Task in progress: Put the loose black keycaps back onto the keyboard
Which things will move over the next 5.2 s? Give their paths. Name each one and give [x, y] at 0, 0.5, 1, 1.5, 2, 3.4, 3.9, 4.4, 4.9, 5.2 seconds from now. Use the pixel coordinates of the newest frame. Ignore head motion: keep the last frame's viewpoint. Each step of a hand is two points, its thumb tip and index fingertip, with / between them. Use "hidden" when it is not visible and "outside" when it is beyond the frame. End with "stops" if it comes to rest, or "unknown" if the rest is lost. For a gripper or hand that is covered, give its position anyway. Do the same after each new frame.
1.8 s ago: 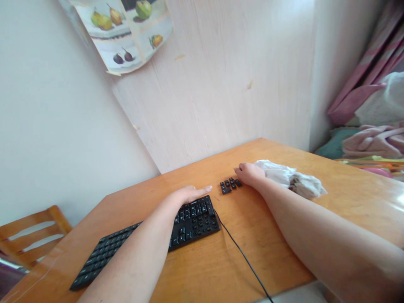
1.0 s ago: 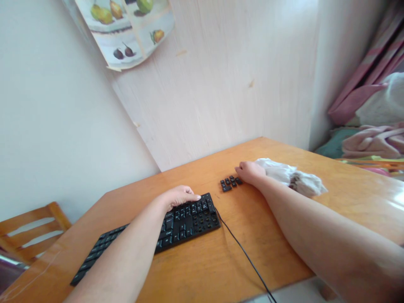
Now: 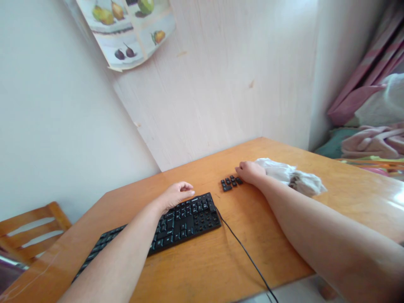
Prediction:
left hand: [196, 193]/[193, 189] [209, 194]/[206, 196] [212, 190]/[204, 197] [208, 193]/[202, 191] [184, 192]/[184, 190] [191, 249]/[187, 213] [198, 258]/[192, 213] [158, 225]/[175, 214] [165, 228]/[169, 225] [175, 228]/[167, 204]

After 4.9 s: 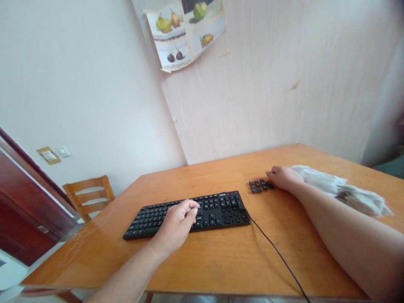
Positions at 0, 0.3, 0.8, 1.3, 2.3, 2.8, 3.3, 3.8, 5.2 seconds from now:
left hand: [198, 211]/[200, 210] [204, 214]/[198, 192] [206, 210]/[198, 187] [213, 210]/[203, 185] unknown

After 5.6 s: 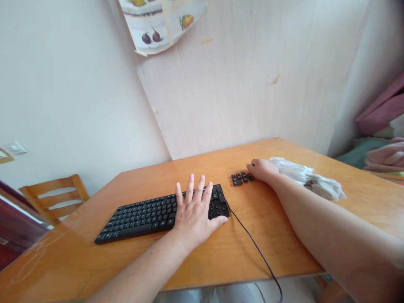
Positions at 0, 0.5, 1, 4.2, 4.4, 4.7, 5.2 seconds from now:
left hand: [226, 218]/[211, 184] [194, 225]/[178, 193] [154, 233]/[137, 205] [10, 225]/[69, 196] [35, 216]/[64, 194] unknown
right hand: [248, 166]/[252, 169] [240, 162]/[246, 167] [231, 170]/[239, 174] [90, 187]/[105, 179] [73, 184]/[82, 195] outside/[13, 174] [70, 188]/[82, 194]

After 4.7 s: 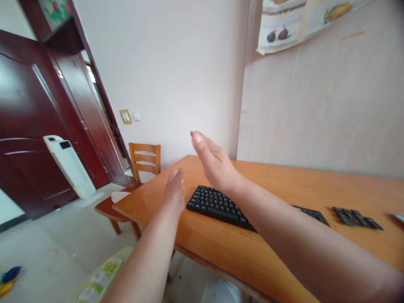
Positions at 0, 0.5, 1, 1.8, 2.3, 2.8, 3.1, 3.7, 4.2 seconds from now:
small black keycap: [338, 210] [338, 210] [338, 210] [338, 210] [338, 210] [331, 204] [330, 203] [327, 203] [325, 203]
right hand: [196, 143]/[187, 134] [216, 157]/[201, 163] [291, 161]/[292, 179] [362, 170]/[360, 187] [352, 203]/[342, 201] [341, 206]/[328, 204] [340, 203]/[331, 201] [330, 204]/[327, 203] [331, 205]/[325, 202]

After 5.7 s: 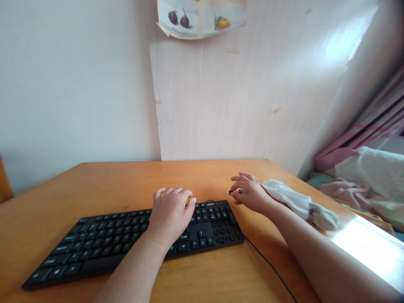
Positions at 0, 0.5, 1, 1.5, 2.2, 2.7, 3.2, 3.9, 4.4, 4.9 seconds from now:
small black keycap: [231, 193] [223, 203] [218, 214] [218, 218] [216, 222] stops
left hand: [194, 199]/[194, 202] [194, 202]/[196, 203] [195, 202]/[195, 207] [195, 203]/[194, 210] [196, 205]/[195, 211] [196, 206]/[195, 209] stops
right hand: [234, 194]/[232, 193] [227, 205]/[224, 204] [222, 216]/[219, 216] [222, 221]/[219, 221] [222, 225]/[218, 225] [221, 225]/[218, 227] [219, 225]/[218, 228] [217, 226]/[218, 230] [226, 223]/[219, 228] [224, 226]/[219, 230]

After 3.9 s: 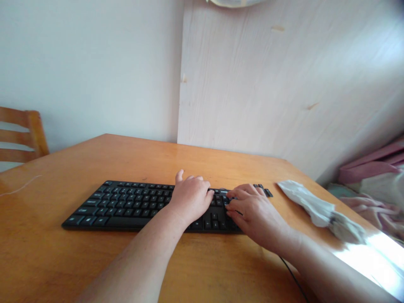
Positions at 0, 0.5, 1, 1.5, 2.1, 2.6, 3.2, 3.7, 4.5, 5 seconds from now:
small black keycap: hidden hidden hidden [257, 185] [255, 185] [252, 183] [247, 183] [244, 186] [244, 186] [238, 204]
right hand: [231, 212]/[229, 216] [240, 211]/[232, 214] [238, 213]/[232, 216] [273, 176]/[264, 173] [262, 185]/[255, 185] [258, 182]/[253, 181] [253, 184]/[247, 185] [250, 185]/[247, 183] [248, 188]/[246, 187] [244, 208]/[240, 206]

